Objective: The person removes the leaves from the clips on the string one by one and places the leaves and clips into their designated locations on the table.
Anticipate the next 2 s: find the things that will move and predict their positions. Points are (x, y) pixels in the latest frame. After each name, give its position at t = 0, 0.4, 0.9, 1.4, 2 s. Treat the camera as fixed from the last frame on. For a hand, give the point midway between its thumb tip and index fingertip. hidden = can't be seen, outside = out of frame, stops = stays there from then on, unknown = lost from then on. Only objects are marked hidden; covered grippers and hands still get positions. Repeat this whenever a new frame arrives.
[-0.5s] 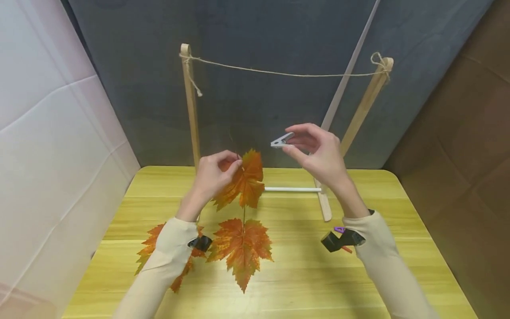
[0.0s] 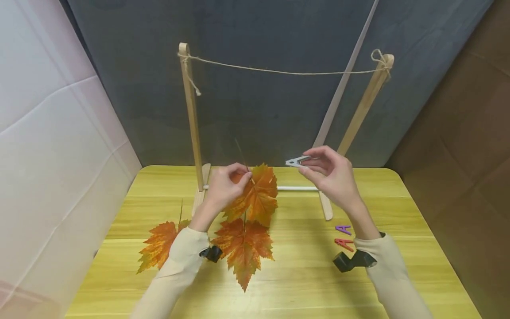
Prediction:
orange maple leaf: (257, 196) (269, 211) (283, 224) (294, 238) (302, 243)
pale blue-gray clothespin: (297, 162) (312, 182) (327, 201) (339, 228) (350, 258)
left hand: (240, 175) (253, 186) (265, 197) (277, 211) (285, 214)
right hand: (291, 164) (306, 184) (320, 203) (333, 228) (342, 255)

